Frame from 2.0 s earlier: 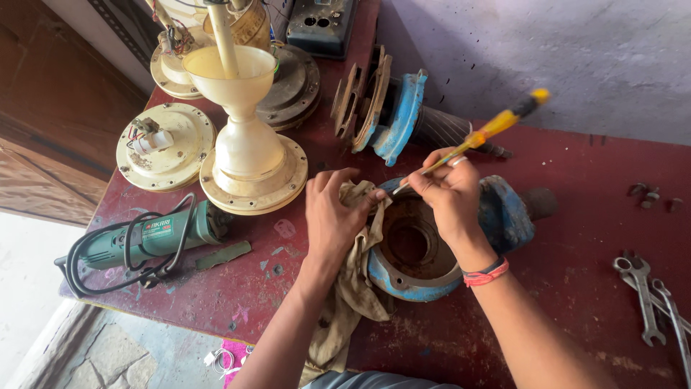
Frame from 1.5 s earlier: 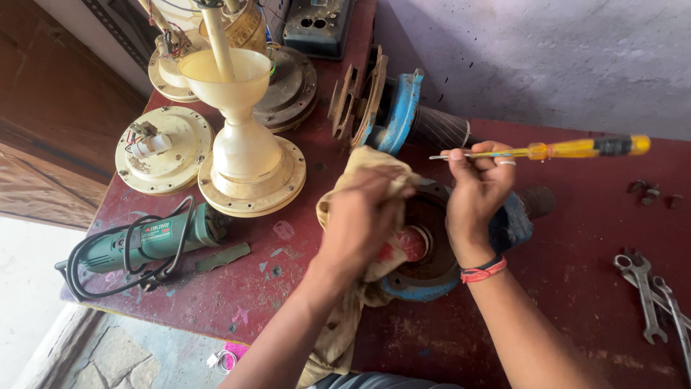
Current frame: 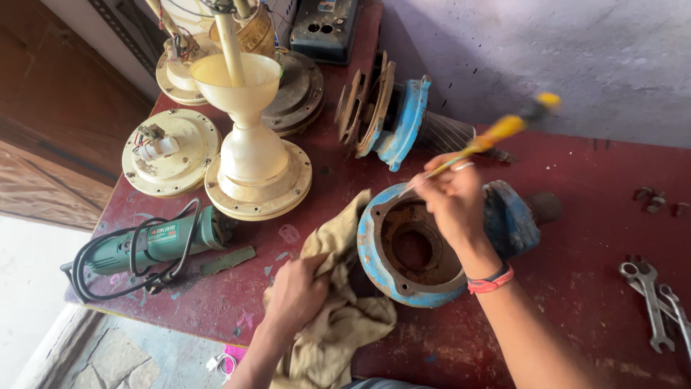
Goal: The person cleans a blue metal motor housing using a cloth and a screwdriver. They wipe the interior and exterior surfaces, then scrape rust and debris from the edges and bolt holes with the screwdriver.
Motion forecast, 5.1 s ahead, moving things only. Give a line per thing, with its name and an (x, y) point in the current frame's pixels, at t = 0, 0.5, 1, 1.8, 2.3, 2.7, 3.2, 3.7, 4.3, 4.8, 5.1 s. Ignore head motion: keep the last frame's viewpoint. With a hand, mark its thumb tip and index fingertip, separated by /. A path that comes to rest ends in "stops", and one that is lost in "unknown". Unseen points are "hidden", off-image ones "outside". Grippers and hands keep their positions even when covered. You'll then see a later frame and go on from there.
yellow-handled screwdriver: (480, 144) (427, 148) (423, 153) (429, 152) (429, 152) (423, 151) (421, 149) (425, 145) (411, 159) stops
beige cloth rag: (329, 292) (295, 284) (300, 274) stops
left hand: (325, 268)/(331, 254) (344, 205)/(351, 191) (354, 200)/(357, 198) stops
right hand: (418, 176)/(431, 166) (389, 194)/(395, 181) (386, 195)/(392, 183) (388, 196)/(393, 184) (388, 195)/(394, 186) (385, 197)/(390, 187) (383, 200)/(389, 189) (384, 197)/(389, 188) (378, 203)/(382, 193) stops

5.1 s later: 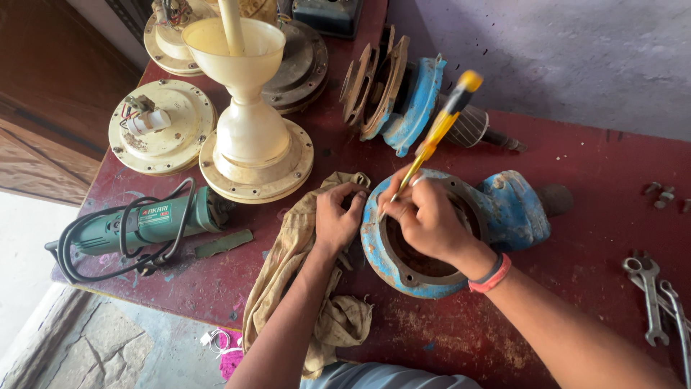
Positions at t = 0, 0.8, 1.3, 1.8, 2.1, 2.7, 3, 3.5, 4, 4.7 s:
yellow-handled screwdriver: (428, 149) (441, 143) (435, 147) (462, 252) (446, 271) (447, 266) (444, 262) (445, 259) (452, 268) (449, 260)
left hand: (363, 192)/(365, 189) (364, 193)/(366, 189) (363, 194)/(367, 190) (363, 193)/(366, 188) (380, 220)/(384, 178) (386, 225)/(389, 182) stops
right hand: (391, 198)/(396, 187) (395, 190)/(401, 181) (394, 189)/(400, 179) (392, 230)/(402, 229) (393, 230)/(392, 218) (392, 220)/(395, 213) stops

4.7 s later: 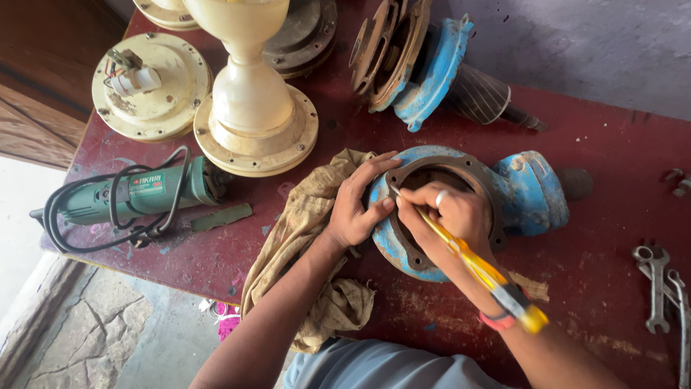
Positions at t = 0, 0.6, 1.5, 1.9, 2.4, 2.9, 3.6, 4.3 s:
yellow-handled screwdriver: (460, 247) (465, 249) (471, 248) (459, 233) (460, 249) (459, 253) (462, 254) (460, 235)

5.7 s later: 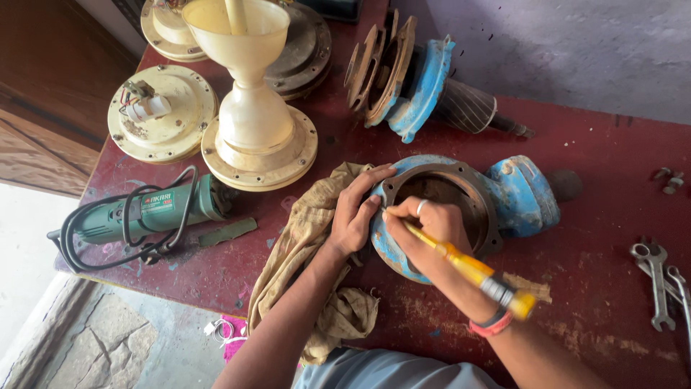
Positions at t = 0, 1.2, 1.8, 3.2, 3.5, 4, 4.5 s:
yellow-handled screwdriver: (448, 251) (453, 252) (446, 237) (450, 256) (453, 257) (461, 236) (485, 212)
right hand: (389, 218)/(393, 215) (396, 206)/(400, 204) (388, 211)/(392, 208) (389, 200)/(395, 199) (393, 201)/(398, 199) (403, 199)/(409, 196) (409, 191)/(411, 187)

